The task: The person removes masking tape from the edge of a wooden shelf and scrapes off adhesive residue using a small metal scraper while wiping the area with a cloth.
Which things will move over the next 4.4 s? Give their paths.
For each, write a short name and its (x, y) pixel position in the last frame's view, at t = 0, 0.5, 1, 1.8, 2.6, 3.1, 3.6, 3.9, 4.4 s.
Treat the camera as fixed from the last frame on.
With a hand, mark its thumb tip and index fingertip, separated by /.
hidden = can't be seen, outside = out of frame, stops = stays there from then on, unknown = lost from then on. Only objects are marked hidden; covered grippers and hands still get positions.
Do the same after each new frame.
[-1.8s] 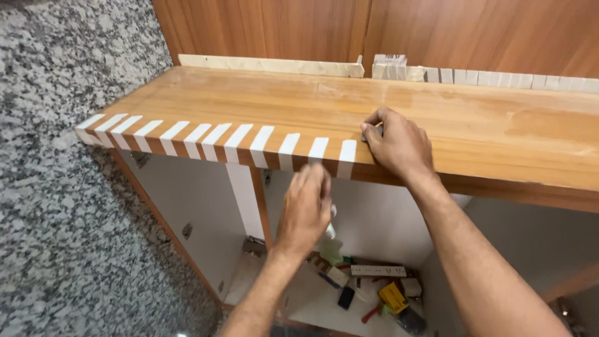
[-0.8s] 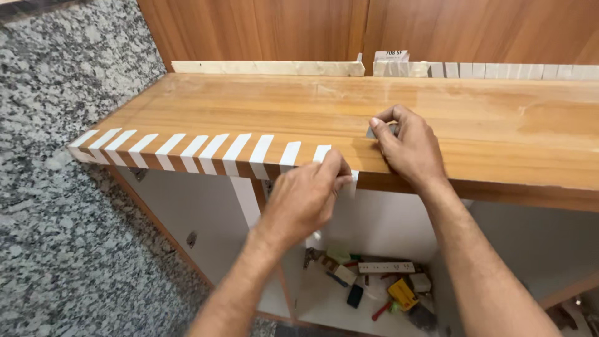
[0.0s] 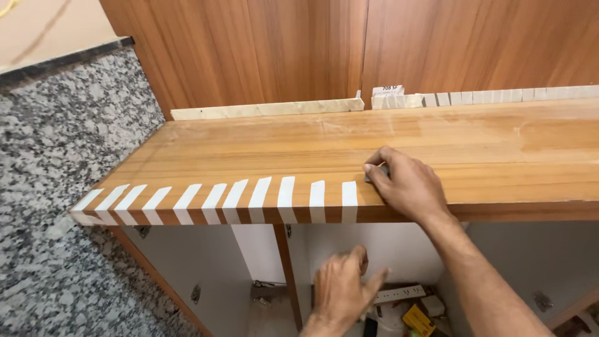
small metal scraper: (373, 172) (357, 177) (360, 171) (338, 180) (338, 164) (327, 175) (308, 179) (315, 164) (311, 161)
crumpled wad of masking tape: hidden (309, 219) (327, 311) (311, 261) (309, 306) (290, 266) (270, 224) (268, 220) (316, 322)
masking tape strip: (349, 200) (348, 206) (346, 239) hidden hidden hidden hidden hidden hidden
masking tape strip: (317, 200) (317, 200) (317, 200) (317, 200) (325, 244) hidden hidden hidden hidden
masking tape strip: (285, 198) (285, 198) (285, 198) (285, 198) (285, 198) (285, 198) (285, 198) (299, 216) (315, 259)
left hand: (383, 268)/(365, 266) (342, 189)/(344, 181) (330, 249)/(335, 244) (311, 212)/(310, 202) (310, 251)/(317, 248) (371, 267)/(356, 273) (281, 178)/(282, 160) (304, 181)/(304, 176) (317, 267)/(313, 261)
right hand: (367, 168)/(373, 168) (357, 163)/(360, 169) (357, 160)/(362, 166) (333, 173)/(339, 174) (336, 154)/(338, 163) (323, 167)/(327, 168) (305, 166)/(313, 171) (315, 153)/(318, 162) (310, 158)/(312, 161)

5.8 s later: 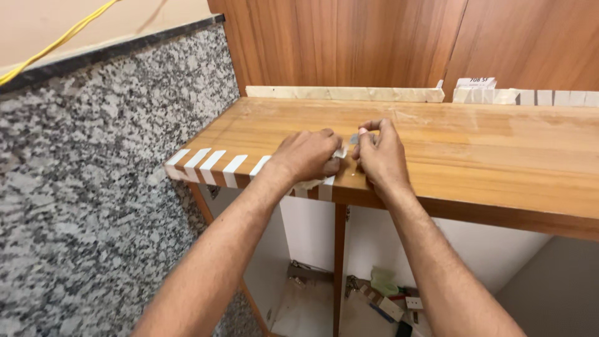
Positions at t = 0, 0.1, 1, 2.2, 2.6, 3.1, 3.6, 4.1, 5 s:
small metal scraper: (357, 139) (356, 138) (330, 143) (329, 131) (330, 146) (317, 155) (305, 139) (298, 147) (305, 128)
crumpled wad of masking tape: (307, 183) (300, 189) (290, 226) (283, 222) (307, 233) (285, 175) (250, 192) (293, 240) (275, 157)
masking tape strip: (306, 166) (306, 166) (306, 166) (294, 196) hidden hidden hidden hidden hidden
masking tape strip: (279, 162) (279, 162) (279, 162) (279, 162) (279, 162) (279, 162) (259, 178) hidden hidden
left hand: (335, 163)/(336, 148) (333, 160)/(330, 140) (301, 215)/(291, 215) (287, 212)/(279, 177) (307, 228)/(303, 225) (285, 166)/(286, 139) (256, 173)/(268, 168) (300, 228)/(291, 217) (277, 157)/(283, 145)
right hand: (361, 127)/(363, 127) (362, 128)/(364, 128) (330, 140)/(332, 137) (331, 130)/(329, 130) (330, 142)/(333, 138) (319, 152)/(319, 152) (310, 131)/(308, 132) (297, 142)/(300, 139) (309, 125)/(307, 127)

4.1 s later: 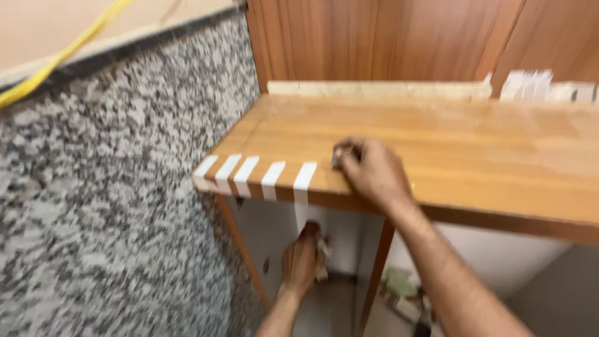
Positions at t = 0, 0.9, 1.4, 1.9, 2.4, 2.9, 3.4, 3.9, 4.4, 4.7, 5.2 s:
small metal scraper: (337, 158) (345, 137) (321, 160) (306, 165) (304, 145) (289, 163) (274, 164) (277, 149) (270, 160) (256, 159) (255, 145)
crumpled wad of masking tape: (321, 256) (314, 170) (308, 263) (250, 209) (259, 193) (296, 244) (238, 212) (239, 202) (292, 280) (262, 232) (233, 187)
masking tape strip: (302, 182) (315, 191) hidden hidden hidden hidden hidden hidden hidden hidden hidden
masking tape strip: (271, 179) (271, 179) (271, 179) (271, 179) (272, 198) hidden hidden hidden hidden hidden hidden
masking tape strip: (241, 175) (241, 175) (241, 175) (241, 175) (241, 175) (241, 175) (241, 175) (241, 205) hidden hidden hidden
masking tape strip: (224, 173) (224, 173) (224, 173) (224, 173) (224, 173) (224, 173) (224, 173) (224, 173) (224, 173) (224, 173) (240, 184)
left hand: (327, 243)/(318, 231) (315, 170)/(322, 156) (316, 243)/(310, 236) (249, 184)/(235, 172) (267, 182)/(271, 166) (297, 233)/(290, 222) (215, 185)/(210, 168) (244, 182)/(241, 169) (288, 250)/(278, 233) (243, 205)/(234, 214) (230, 159)/(228, 149)
right hand: (337, 153)/(337, 149) (350, 134)/(346, 136) (324, 152)/(324, 151) (308, 158)/(309, 158) (309, 136)/(307, 140) (291, 155)/(294, 155) (273, 156)/(278, 158) (279, 138)/(283, 143) (271, 153)/(276, 155) (257, 149)/(263, 149) (257, 137)/(262, 141)

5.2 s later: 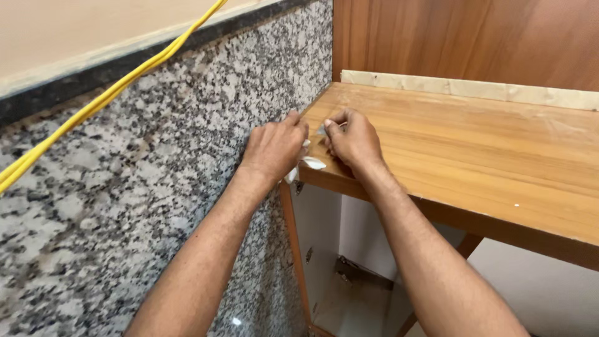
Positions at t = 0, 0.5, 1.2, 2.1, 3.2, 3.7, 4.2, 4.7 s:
crumpled wad of masking tape: (298, 167) (295, 167) (295, 201) (307, 215) (304, 194) (301, 194) (293, 182) (292, 194)
masking tape strip: (314, 163) (311, 163) (289, 150) (326, 208) hidden hidden hidden hidden
left hand: (300, 140)/(299, 130) (310, 147)/(300, 136) (287, 156)/(281, 140) (289, 193)/(287, 198) (288, 175)/(284, 169) (285, 172)/(282, 169) (282, 165)/(275, 166) (266, 178)/(264, 179)
right hand: (326, 123)/(329, 127) (327, 121)/(331, 127) (323, 122)/(327, 126) (321, 123)/(324, 125) (317, 124)/(320, 125) (314, 128)/(317, 129) (315, 122)/(318, 124) (313, 122)/(315, 122)

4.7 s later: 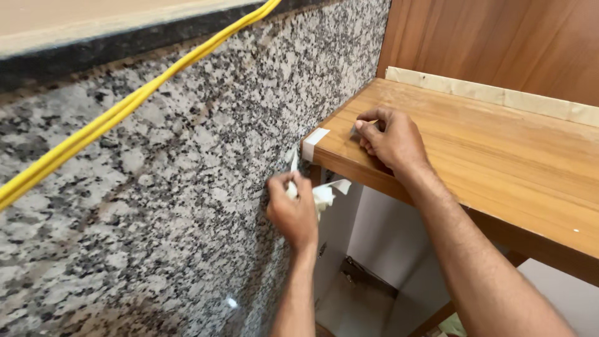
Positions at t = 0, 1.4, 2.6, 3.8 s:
small metal scraper: (356, 131) (356, 130) (346, 116) (386, 142)
crumpled wad of masking tape: (321, 196) hidden (285, 235) (340, 190)
left hand: (295, 175)/(292, 175) (316, 125)/(311, 127) (286, 184)/(272, 196) (316, 156)/(311, 157)
right hand: (356, 122)/(357, 122) (362, 123)/(366, 121) (342, 116)/(344, 113) (388, 150)/(395, 155)

